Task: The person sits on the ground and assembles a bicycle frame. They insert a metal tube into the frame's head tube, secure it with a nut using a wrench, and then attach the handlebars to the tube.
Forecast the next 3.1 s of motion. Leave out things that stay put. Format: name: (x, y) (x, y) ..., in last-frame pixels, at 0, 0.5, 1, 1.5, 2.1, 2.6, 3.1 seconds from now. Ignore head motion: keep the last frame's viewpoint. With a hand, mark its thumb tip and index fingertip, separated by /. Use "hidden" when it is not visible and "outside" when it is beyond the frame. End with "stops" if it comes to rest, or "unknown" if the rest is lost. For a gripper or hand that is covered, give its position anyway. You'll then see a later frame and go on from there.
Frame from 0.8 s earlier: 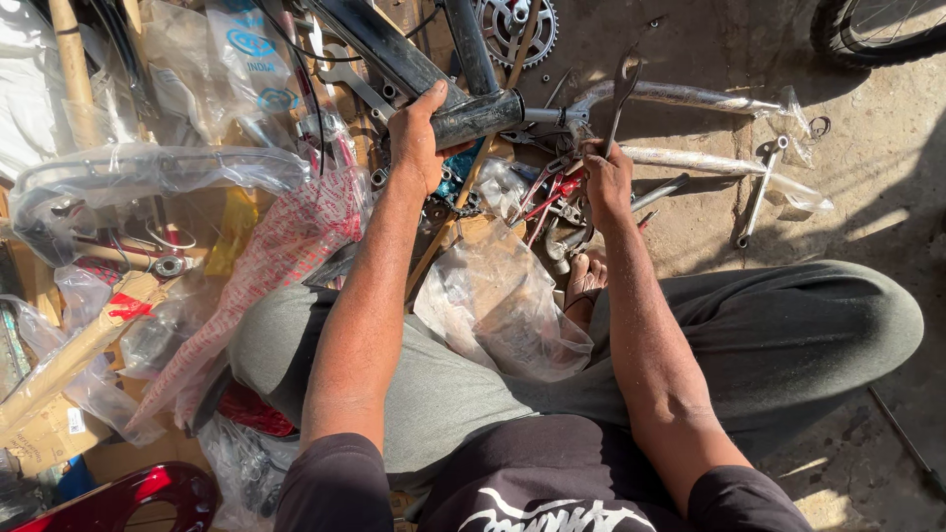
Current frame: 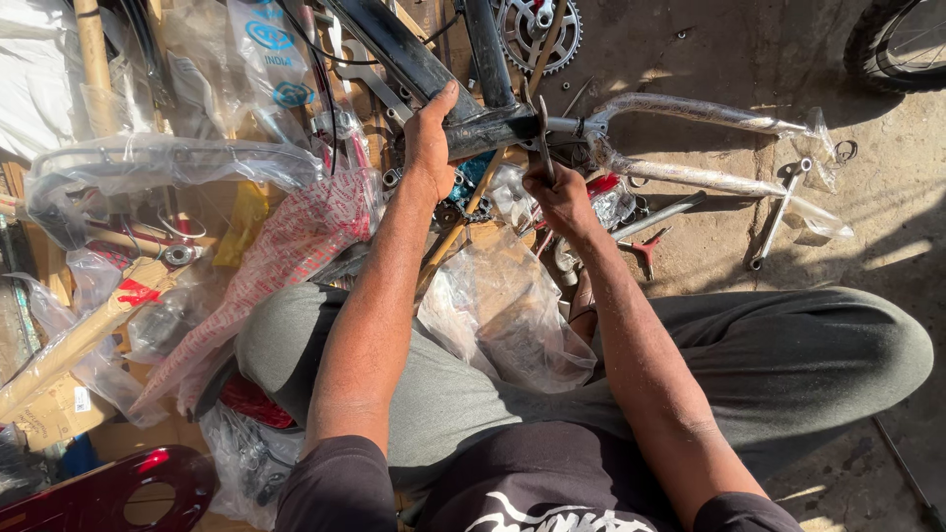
dark bicycle frame: (436, 81) (440, 74) (429, 61) (439, 54) (433, 53) (415, 90) (371, 153)
silver bicycle fork: (683, 142) (683, 142) (683, 142) (683, 142) (687, 167) (713, 146) (616, 168)
large open-end wrench: (544, 148) (614, 131) (575, 132) (576, 125) (486, 244) (486, 244) (426, 282)
left hand: (449, 82)/(464, 86) (449, 82)/(458, 84) (444, 76)/(446, 69) (447, 86)/(447, 79) (447, 78)/(411, 79) (437, 150)/(438, 152) (443, 308)/(390, 275)
right hand: (533, 174)/(534, 178) (561, 157)/(558, 162) (564, 161)/(560, 169) (549, 168)/(551, 179) (537, 150)/(537, 131) (524, 168)/(531, 117) (465, 169)/(461, 155)

